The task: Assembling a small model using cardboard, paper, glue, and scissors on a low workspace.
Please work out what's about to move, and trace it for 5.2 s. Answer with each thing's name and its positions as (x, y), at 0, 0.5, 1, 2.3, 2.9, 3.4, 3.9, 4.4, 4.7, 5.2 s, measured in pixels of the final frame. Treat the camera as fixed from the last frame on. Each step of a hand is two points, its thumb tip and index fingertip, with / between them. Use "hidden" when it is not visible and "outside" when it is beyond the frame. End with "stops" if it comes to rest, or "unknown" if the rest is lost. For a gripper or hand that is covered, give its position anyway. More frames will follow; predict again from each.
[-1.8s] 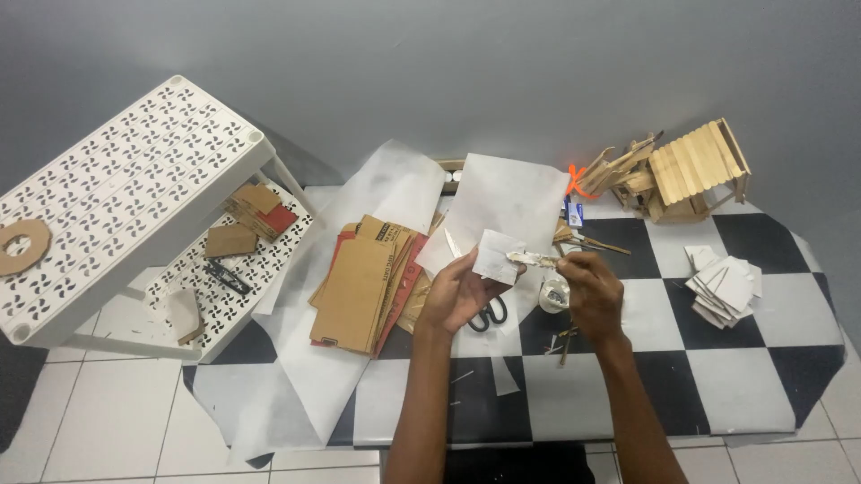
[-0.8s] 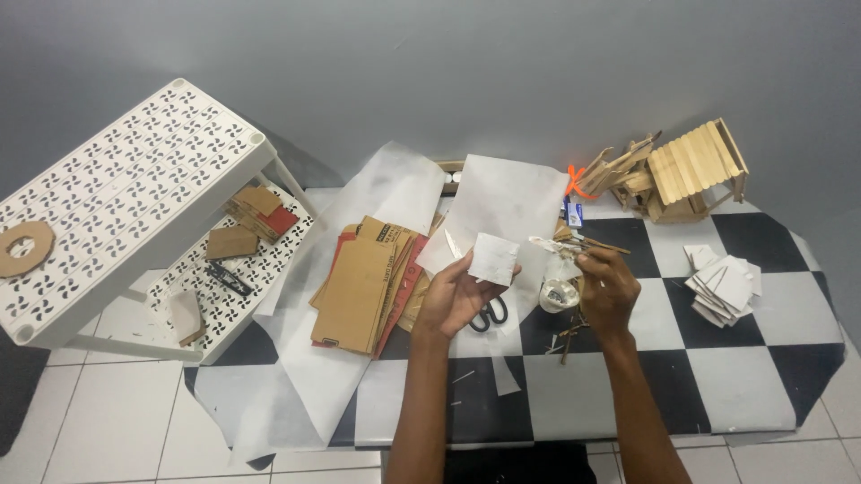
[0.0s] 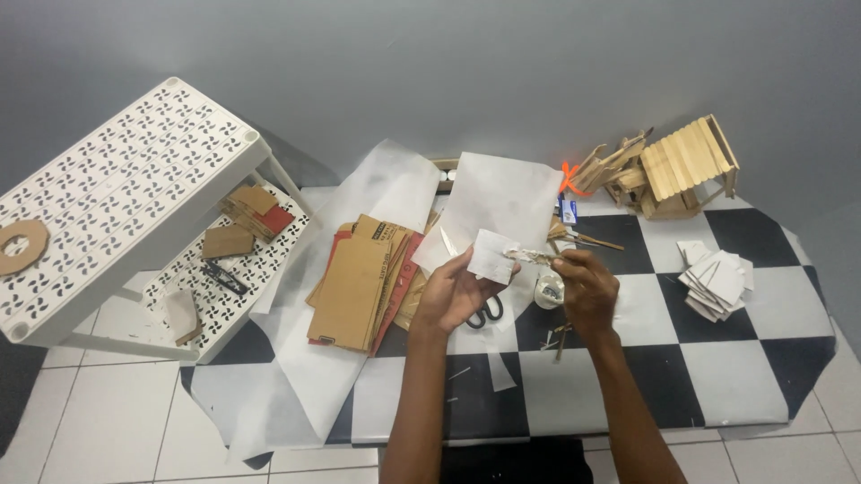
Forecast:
small cardboard square: (494, 255) (496, 257) (489, 260) (487, 259) (473, 251) (490, 262) (492, 264) (485, 261) (490, 264) (495, 265)
glue-covered spreader stick: (537, 257) (527, 255) (536, 259) (540, 261) (529, 270) (542, 249) (530, 262) (519, 269) (531, 257) (522, 269)
left hand: (468, 250)/(494, 243) (471, 253)/(492, 242) (464, 254)/(485, 244) (464, 257)/(486, 250) (447, 253)/(466, 242) (463, 255)/(487, 248) (465, 259)/(491, 254) (458, 259)/(483, 252) (464, 259)/(489, 252) (468, 263)/(490, 254)
right hand: (556, 261)/(551, 264) (545, 257)/(540, 259) (551, 260)/(550, 253) (559, 264)/(556, 264) (543, 272)/(543, 271) (559, 253)/(556, 256) (546, 263)/(545, 265) (533, 268)/(532, 276) (547, 261)/(546, 266) (530, 270)/(532, 275)

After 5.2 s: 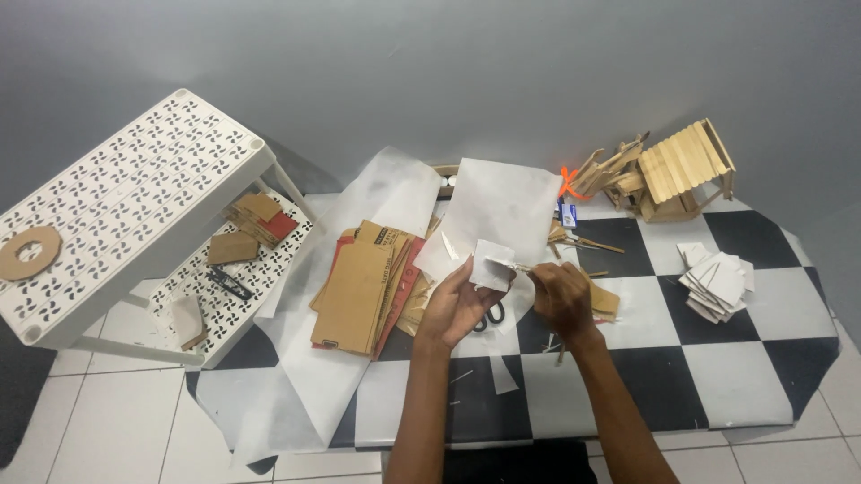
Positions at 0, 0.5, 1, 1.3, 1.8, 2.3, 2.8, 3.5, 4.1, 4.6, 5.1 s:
small cardboard square: (492, 265) (484, 263) (492, 265) (488, 261) (475, 246) (469, 247) (483, 255) (495, 263) (485, 262) (424, 257) (444, 261)
glue-covered spreader stick: (519, 268) (525, 269) (518, 266) (537, 252) (502, 275) (501, 280) (509, 266) (517, 259) (581, 277) stops
left hand: (466, 263)/(488, 254) (459, 259)/(484, 251) (466, 265)/(488, 252) (462, 261)/(484, 246) (458, 255)/(469, 232) (452, 258)/(460, 231) (459, 261)/(478, 239) (476, 266)/(489, 244) (449, 257)/(477, 251) (395, 259)/(418, 254) (422, 264)/(434, 251)
right hand: (528, 268)/(529, 273) (537, 272)/(538, 273) (528, 268)/(530, 272) (551, 259)/(552, 263) (512, 285)/(513, 294) (510, 292)/(513, 295) (526, 275)/(523, 275) (529, 274)/(528, 274) (596, 278)/(596, 275) (561, 275)/(577, 253) (476, 279)/(485, 255)

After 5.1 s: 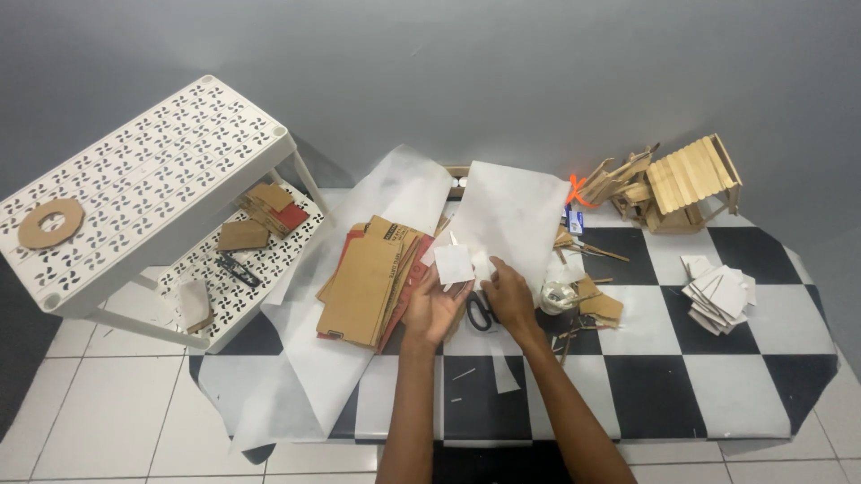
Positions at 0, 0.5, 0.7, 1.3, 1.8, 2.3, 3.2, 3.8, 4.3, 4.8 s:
small cardboard square: (453, 263) (467, 268) (480, 271) (488, 275) (494, 276) (496, 275) (509, 267) (488, 258) (507, 180) (467, 236)
small white paper square: (482, 266) (496, 269) (487, 273) (491, 275) (496, 275) (497, 275) hidden hidden hidden hidden
black-handled scissors: (475, 300) (475, 300) (475, 300) (475, 300) (475, 300) (475, 300) (475, 300) (475, 300) (482, 297) (516, 278)
left hand: (431, 265)/(444, 253) (445, 268)/(457, 259) (459, 268)/(471, 260) (487, 276)/(485, 268) (486, 269)/(480, 264) (485, 268)/(479, 265) (486, 273)/(471, 245) (493, 270)/(474, 251) (518, 184)/(501, 169) (479, 237)/(464, 227)
right hand: (484, 283)/(493, 260) (499, 289)/(508, 277) (491, 292)/(499, 281) (499, 288)/(510, 277) (503, 288)/(510, 277) (505, 287)/(511, 277) (520, 278)/(521, 270) (504, 272)/(516, 245) (479, 312)/(486, 295) (496, 327)/(502, 288)

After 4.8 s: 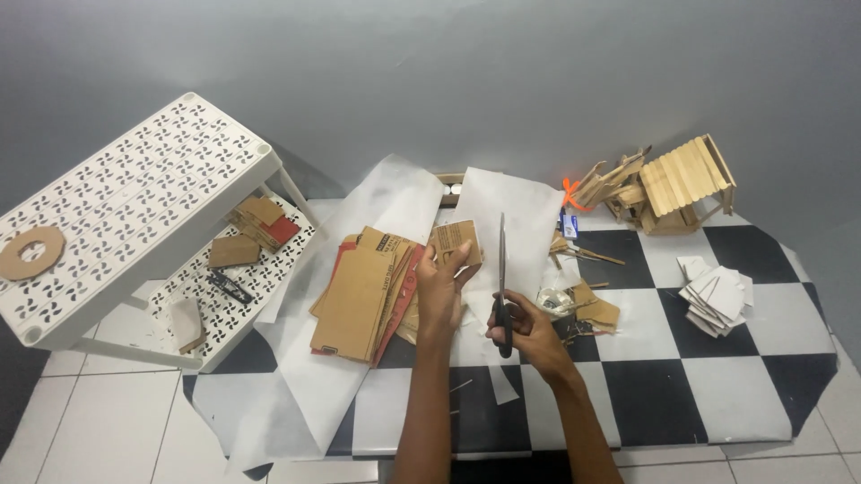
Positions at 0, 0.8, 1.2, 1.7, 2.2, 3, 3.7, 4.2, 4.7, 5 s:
small cardboard square: (457, 243) (465, 254) (470, 253) (474, 253) (474, 258) (452, 249) (457, 251) (515, 265) (526, 274) (518, 276)
black-handled scissors: (502, 289) (497, 302) (501, 301) (504, 300) (499, 294) (496, 292) (494, 295) (559, 250) stops
left hand: (469, 244)/(454, 234) (475, 254)/(464, 246) (481, 252)/(469, 244) (485, 253)/(473, 244) (485, 258)/(472, 248) (463, 258)/(457, 247) (479, 263)/(461, 249) (520, 288)/(509, 270) (466, 260)/(487, 249) (498, 263)/(501, 262)
right hand: (490, 334)/(495, 294) (492, 333)/(487, 306) (495, 331)/(489, 306) (495, 330)/(495, 309) (488, 319)/(491, 307) (487, 319)/(485, 298) (487, 325)/(485, 299) (529, 267)/(545, 249) (543, 277)/(545, 263) (531, 276)/(546, 256)

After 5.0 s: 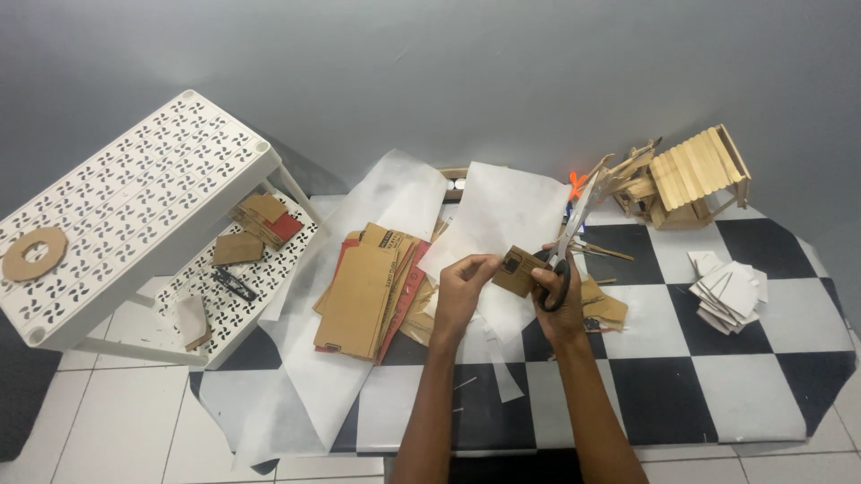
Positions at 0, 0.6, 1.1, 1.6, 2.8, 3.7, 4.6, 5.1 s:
small cardboard square: (519, 272) (525, 273) (505, 282) (497, 285) (484, 261) (471, 247) (464, 250) (470, 256)
black-handled scissors: (564, 245) (569, 248) (544, 257) (534, 266) (532, 244) (500, 296) stops
left hand: (498, 259)/(502, 258) (461, 246)/(485, 260) (469, 287)/(468, 264) (473, 292)/(457, 271) (484, 264)/(479, 258) (484, 257)/(462, 243) (480, 261)/(456, 244) (486, 265)/(464, 247)
right hand: (533, 271)/(549, 251) (539, 273)/(555, 251) (514, 281)/(534, 259) (506, 286)/(527, 268) (505, 266)/(522, 246) (489, 326)/(492, 300) stops

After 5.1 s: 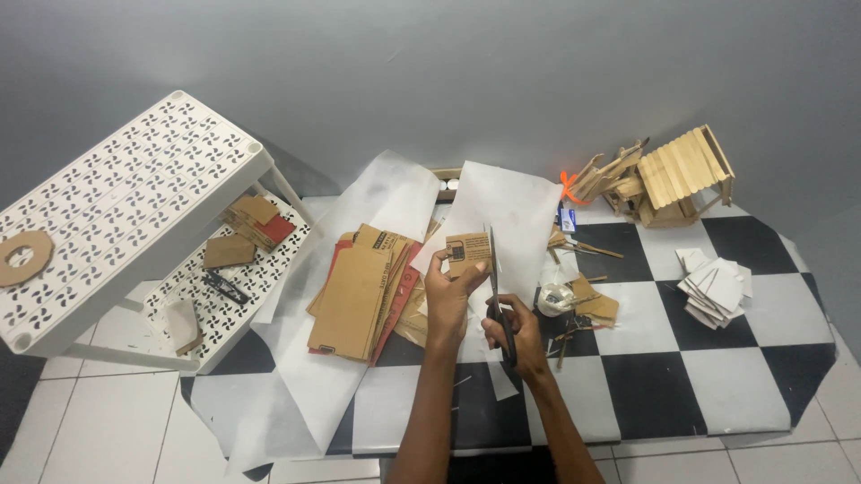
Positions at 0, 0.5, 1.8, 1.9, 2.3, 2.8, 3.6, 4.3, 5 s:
small cardboard square: (468, 255) (476, 257) (451, 252) (451, 252) (457, 254) (466, 257) (454, 251) (450, 240) (456, 244)
left hand: (484, 264)/(462, 246) (491, 267)/(467, 248) (467, 257)/(461, 250) (469, 255)/(463, 250) (476, 259)/(468, 255) (480, 262)/(475, 261) (460, 256)/(457, 251) (466, 250)/(456, 243) (475, 252)/(464, 247)
right hand: (484, 321)/(486, 304) (488, 318)/(491, 302) (470, 328)/(474, 306) (469, 329)/(473, 307) (472, 328)/(476, 309) (477, 314)/(479, 301) (483, 315)/(487, 299) (476, 322)/(478, 300) (477, 321)/(483, 306)

